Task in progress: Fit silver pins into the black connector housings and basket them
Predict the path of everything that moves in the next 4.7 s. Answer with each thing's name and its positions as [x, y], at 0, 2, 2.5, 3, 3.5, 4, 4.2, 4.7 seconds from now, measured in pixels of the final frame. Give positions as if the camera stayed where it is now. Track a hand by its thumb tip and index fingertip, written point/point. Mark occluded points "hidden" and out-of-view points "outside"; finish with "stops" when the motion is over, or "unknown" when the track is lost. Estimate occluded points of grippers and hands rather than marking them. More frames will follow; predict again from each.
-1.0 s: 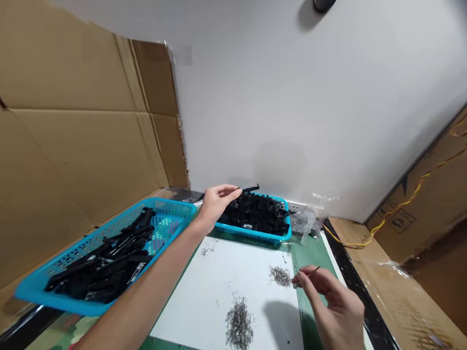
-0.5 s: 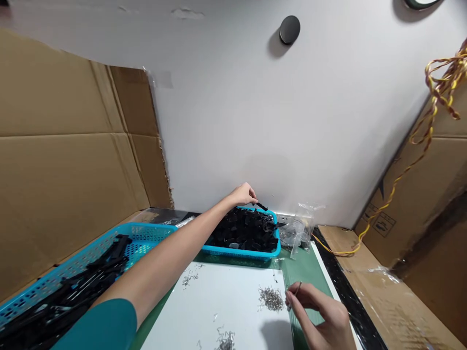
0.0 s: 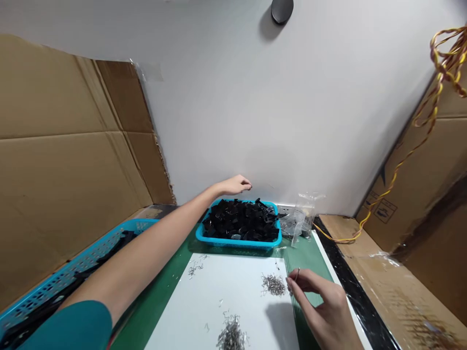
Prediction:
long black connector housing: hidden [260, 194] [261, 196] [257, 194] [264, 265] [261, 278] stops
thin metal pick tool: [296, 276] hidden hidden hidden [299, 288] [300, 289] [299, 285] [301, 285]
left hand: [252, 188]/[252, 191] [260, 200]/[263, 199] [258, 196]/[261, 198] [258, 198]/[259, 195] [260, 277]/[259, 277] [260, 287]/[257, 289] stops

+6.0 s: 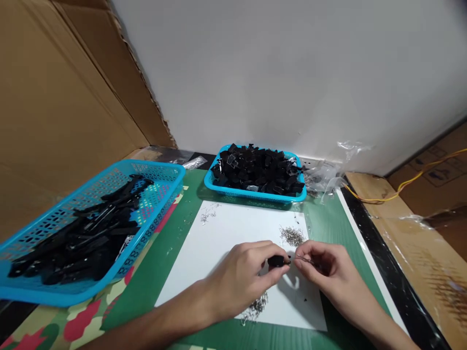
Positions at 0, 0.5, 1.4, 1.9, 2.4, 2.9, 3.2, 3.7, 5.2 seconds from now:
long black connector housing: [278, 261] [284, 266] [287, 272] [287, 273] [287, 273] [287, 272] [287, 270] [288, 271] hidden
thin metal pick tool: [304, 260] [309, 260] [306, 262] [307, 262] [307, 261] [318, 239] [308, 244] [308, 245] [319, 237]
left hand: [286, 271]/[289, 266] [283, 279]/[276, 275] [287, 286]/[277, 284] [288, 286]/[278, 284] [287, 287]/[279, 281] [286, 287]/[276, 282] [286, 287]/[277, 281] [285, 287]/[280, 282] [276, 119]/[272, 126]
right hand: [294, 260]/[297, 271] [297, 258]/[303, 270] [298, 263]/[306, 275] [298, 264]/[309, 278] [298, 264]/[304, 279] [314, 245]/[309, 240] [298, 249]/[301, 251] [298, 250]/[305, 255] [314, 236]/[312, 247]

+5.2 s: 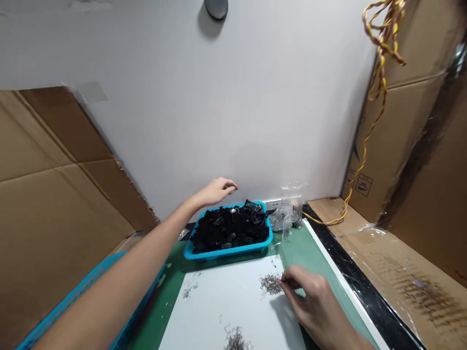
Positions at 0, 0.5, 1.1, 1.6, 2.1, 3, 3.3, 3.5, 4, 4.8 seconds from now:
long black connector housing: hidden hidden hidden [196, 274] [249, 289] [245, 298] [251, 292] [257, 302] [255, 310] [250, 307]
thin metal pick tool: [287, 280] [286, 298] [278, 325] [270, 349] [274, 313] [287, 301] [284, 303] [282, 309] [284, 321] outside
left hand: [236, 189]/[238, 192] [127, 287]/[124, 291] [134, 272]/[143, 262] [195, 270]/[198, 262] [245, 291]/[242, 288] [252, 316]/[257, 305] [251, 322]/[266, 316] [262, 341]/[272, 331] [260, 348]/[268, 348] [256, 327]/[260, 343]
right hand: [282, 281]/[284, 293] [289, 307]/[283, 303] [282, 314]/[274, 315] outside [267, 323]/[272, 333] [270, 318]/[275, 321] [267, 319]/[273, 306] [264, 323]/[275, 311] [264, 348]/[273, 331] [279, 334]/[268, 341]

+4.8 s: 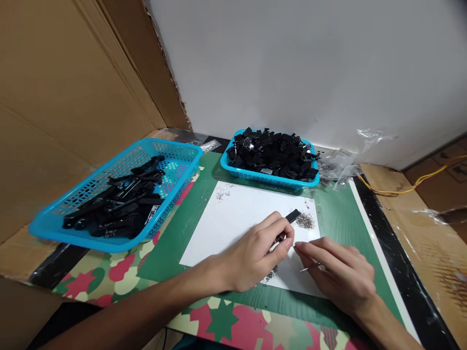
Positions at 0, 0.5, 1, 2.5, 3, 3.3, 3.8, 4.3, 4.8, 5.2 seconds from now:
long black connector housing: [287, 222] [290, 222] [287, 231] [303, 231] [303, 227] [300, 222] [302, 220] [307, 224] stops
thin metal pick tool: [309, 267] [329, 250] [320, 242] [316, 254] [316, 250] [314, 248] [316, 251] [323, 270] [325, 279] [325, 276]
left hand: [295, 239]/[292, 250] [289, 239]/[289, 212] [290, 241]/[293, 232] [298, 241]/[296, 250] [297, 242]/[296, 247] [294, 236]/[296, 240] [297, 238]/[299, 238] [306, 248]/[294, 234] [305, 246]/[292, 235] [306, 242]/[290, 232]
right hand: [306, 249]/[298, 250] [313, 238]/[314, 243] [304, 238]/[308, 245] [302, 253]/[306, 262] [303, 247]/[307, 258] [305, 245]/[299, 245] [309, 246]/[306, 249] [310, 249]/[307, 249] [313, 257]/[308, 258] [314, 254]/[308, 251]

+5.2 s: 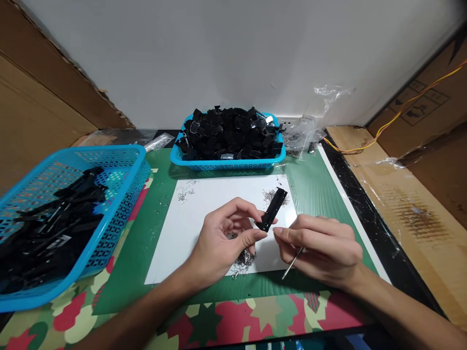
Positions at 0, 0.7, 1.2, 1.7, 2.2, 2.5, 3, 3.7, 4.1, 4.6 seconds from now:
long black connector housing: [272, 210] [266, 207] [272, 222] [271, 213] [275, 218] [274, 217] [275, 219] stops
thin metal pick tool: [293, 262] [304, 227] [293, 211] [285, 246] [284, 250] [286, 244] [286, 241] [283, 239] [283, 230] [278, 230]
left hand: [271, 231]/[256, 223] [263, 227]/[263, 209] [262, 234]/[274, 228] [263, 234]/[263, 231] [259, 233]/[264, 236] [260, 232]/[262, 236] [264, 231]/[261, 229] [264, 234]/[267, 224] [262, 238]/[265, 231] [265, 241]/[266, 233]
right hand: [281, 242]/[273, 241] [283, 216]/[285, 220] [278, 221]/[288, 223] [281, 241]/[282, 248] [279, 243]/[274, 247] [278, 240]/[270, 244] [282, 233]/[271, 232] [284, 228]/[275, 228] [280, 229]/[270, 231] [275, 234]/[268, 238]

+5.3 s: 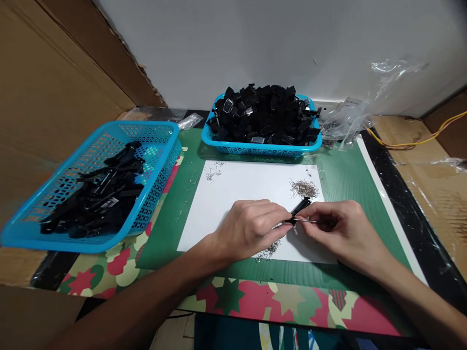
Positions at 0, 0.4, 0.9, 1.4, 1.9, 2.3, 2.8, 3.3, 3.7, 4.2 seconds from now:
long black connector housing: [298, 209] [298, 209] [294, 206] [294, 211] [296, 218] [295, 221] [299, 213] [274, 173] [266, 176] [281, 183]
thin metal pick tool: [304, 221] [304, 220] [301, 218] [309, 206] [318, 193] [310, 200] [331, 195] [300, 193] [292, 196] [307, 196]
left hand: [290, 225]/[289, 220] [291, 225]/[289, 220] [289, 222]/[286, 220] [285, 219]/[286, 216] [289, 224]/[290, 220] [290, 223]/[287, 225] [289, 220]/[289, 215] [274, 182]/[265, 175] [275, 188]/[268, 182] [285, 202]/[292, 201]
right hand: [302, 224]/[296, 228] [302, 224]/[297, 227] [302, 221]/[290, 224] [310, 203]/[299, 201] [302, 202]/[307, 199] [296, 208]/[300, 210] [315, 198]/[314, 202] [299, 198]/[293, 197] [290, 197]/[287, 200] [300, 199]/[304, 203]

